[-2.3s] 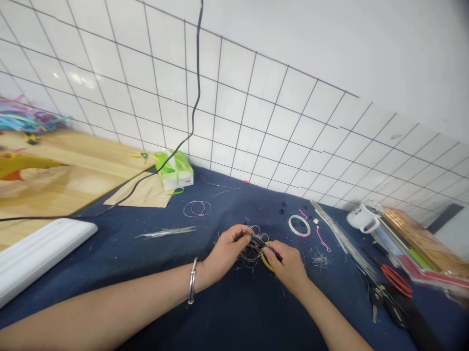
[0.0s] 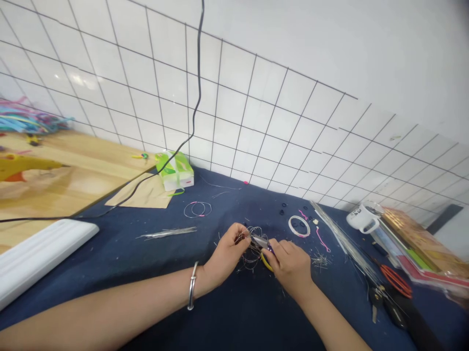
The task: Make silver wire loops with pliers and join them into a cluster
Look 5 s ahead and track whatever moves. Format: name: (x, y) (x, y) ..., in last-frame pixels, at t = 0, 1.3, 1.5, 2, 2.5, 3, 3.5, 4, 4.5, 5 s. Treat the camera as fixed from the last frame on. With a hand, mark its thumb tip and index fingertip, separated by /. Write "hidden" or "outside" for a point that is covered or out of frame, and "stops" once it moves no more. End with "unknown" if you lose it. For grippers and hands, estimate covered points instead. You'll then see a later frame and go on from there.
purple thread snips: (265, 245) (269, 252) (279, 242) (284, 247) (289, 252) stops
silver wire loop cluster: (252, 247) (254, 243) (253, 242) (253, 240) (246, 223) (246, 225) (238, 217) (248, 225) (249, 229) (245, 231)
left hand: (249, 238)/(249, 238) (250, 237)/(254, 234) (249, 233)/(251, 231) (247, 235)/(252, 228) (243, 229)/(246, 219) (242, 227)/(246, 222) (231, 214)/(234, 205) (244, 230)/(248, 221) (246, 231)/(252, 225) (243, 220)/(248, 220)
right hand: (268, 252)/(270, 242) (268, 255)/(266, 251) (276, 245)/(275, 241) (262, 241)/(259, 240) (250, 223)/(249, 223) (252, 225)/(249, 230) (256, 225)/(255, 231) (253, 223)/(251, 225) (259, 229)/(255, 232) (256, 231)/(256, 234)

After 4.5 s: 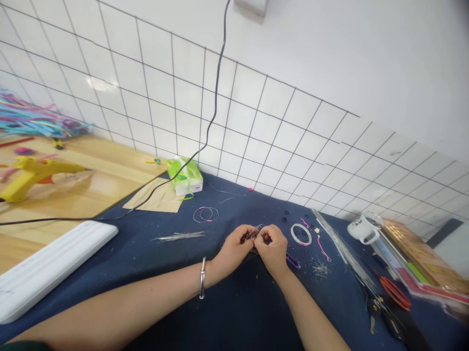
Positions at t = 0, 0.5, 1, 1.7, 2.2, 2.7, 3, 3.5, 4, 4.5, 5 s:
silver wire loop cluster: (256, 237) (252, 239) (250, 237) (250, 229) (257, 228) (253, 228) (254, 226) (256, 226) (256, 227) (257, 226) (255, 230)
left hand: (253, 239)/(258, 234) (250, 228)/(255, 228) (248, 226)/(252, 228) (244, 219)/(245, 221) (256, 232)/(253, 233) (249, 226)/(248, 228) (249, 225)/(248, 225) (254, 231)/(252, 224) (254, 232)/(252, 226) (256, 233)/(256, 228) (252, 228)/(252, 229)
right hand: (264, 238)/(261, 240) (262, 239)/(262, 242) (259, 239)/(259, 242) (270, 228)/(266, 226) (259, 230)/(259, 230) (260, 231)/(258, 237) (260, 232)/(256, 230) (260, 231)/(259, 230) (261, 233)/(259, 233) (260, 233)/(257, 231) (255, 238)/(255, 244)

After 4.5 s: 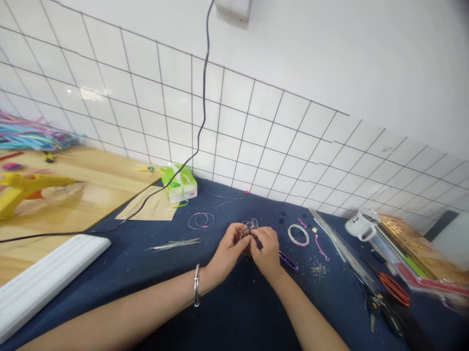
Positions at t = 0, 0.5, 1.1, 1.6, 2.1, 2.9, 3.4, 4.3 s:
silver wire loop cluster: (250, 230) (248, 235) (241, 229) (248, 230) (257, 247) (255, 250) (233, 241) (233, 259)
silver wire loop cluster: hidden hidden hidden hidden hidden (270, 257) (247, 288) (246, 290)
left hand: (249, 237)/(249, 233) (245, 233)/(245, 233) (236, 221)/(236, 222) (246, 230)/(247, 224) (255, 239)/(253, 242) (240, 257)/(246, 257) (231, 233)/(230, 230) (235, 248)/(236, 238)
right hand: (253, 237)/(251, 235) (249, 243)/(249, 248) (255, 239)/(252, 239) (270, 226)/(268, 226) (264, 240)/(261, 241) (277, 252)/(272, 249) (262, 276)/(253, 268) (321, 236)/(321, 237)

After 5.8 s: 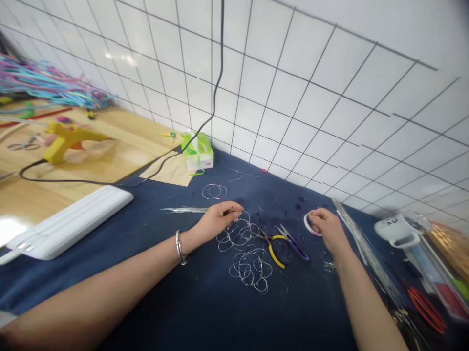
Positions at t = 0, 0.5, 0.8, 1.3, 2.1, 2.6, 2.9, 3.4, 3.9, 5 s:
silver wire loop cluster: (236, 232) (234, 219) (240, 219) (254, 219) (254, 228) (251, 250) (252, 225) (252, 221) (258, 219) (256, 219)
black elastic band: hidden (255, 222) (258, 222) (250, 230) (254, 236) (259, 233) (296, 221) (271, 226) stops
left hand: (239, 214)/(244, 212) (232, 203)/(236, 201) (230, 207)/(237, 205) (245, 230)/(253, 227) (243, 228)/(248, 230) (253, 243)/(258, 247) (240, 216)/(244, 214) (237, 210)/(241, 205) (245, 220)/(248, 218) (242, 222)/(245, 211)
right hand: (310, 218)/(310, 220) (260, 222)/(258, 223) (259, 226)/(257, 226) (254, 230)/(251, 233) (249, 247)/(235, 240) (255, 234)/(254, 215) (286, 220)/(287, 201) (267, 221)/(263, 218) stops

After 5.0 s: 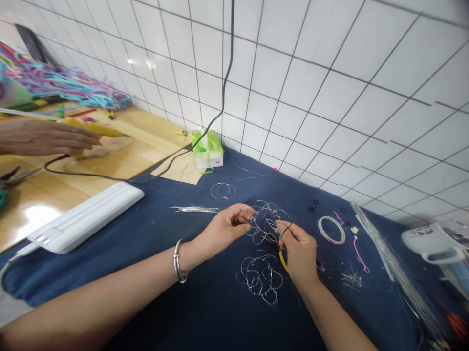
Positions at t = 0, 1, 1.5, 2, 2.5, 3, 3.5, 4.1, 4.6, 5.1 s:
silver wire loop cluster: (267, 223) (263, 218) (264, 220) (264, 219) (259, 222) (256, 220) (246, 215) (251, 238) (252, 237) (251, 230)
black elastic band: (284, 232) (288, 229) (285, 231) (283, 233) (278, 234) (279, 233) (286, 230) (264, 241) (261, 242) (274, 235)
left hand: (252, 226)/(255, 213) (247, 219)/(249, 213) (245, 215)/(245, 210) (252, 227)/(259, 219) (252, 230)/(258, 229) (249, 226)/(253, 228) (245, 221)/(245, 226) (247, 238)/(247, 245) (246, 241)/(245, 246) (243, 237)/(242, 242)
right hand: (282, 225)/(277, 221) (286, 222)/(281, 217) (283, 224)/(276, 222) (281, 225)/(275, 223) (275, 228)/(269, 227) (277, 226)/(270, 225) (279, 225)/(272, 225) (259, 241)/(253, 230) (259, 243)/(251, 232) (270, 234)/(264, 229)

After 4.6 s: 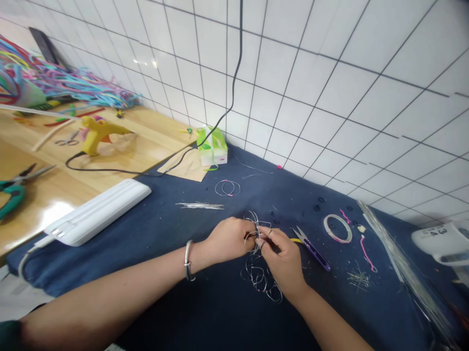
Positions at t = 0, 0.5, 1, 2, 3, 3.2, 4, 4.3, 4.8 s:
silver wire loop cluster: (256, 234) (256, 227) (260, 222) (270, 215) (276, 217) (274, 216) (270, 217) (268, 217) (266, 213)
black elastic band: (266, 239) (279, 233) (278, 233) (288, 232) (292, 230) (291, 230) (285, 231) stops
left hand: (250, 238)/(249, 243) (247, 234)/(246, 239) (251, 229)/(251, 233) (262, 228)/(262, 213) (264, 227)/(265, 223) (263, 227)/(261, 222) (261, 222)/(262, 225) (258, 219)/(258, 224) (254, 214)/(254, 222)
right hand: (263, 240)/(256, 229) (275, 231)/(269, 226) (275, 229)/(271, 234) (285, 225)/(281, 230) (291, 224)/(285, 227) (290, 224)/(284, 226) (283, 225)/(278, 222) (285, 225)/(278, 225) (289, 225)/(279, 228)

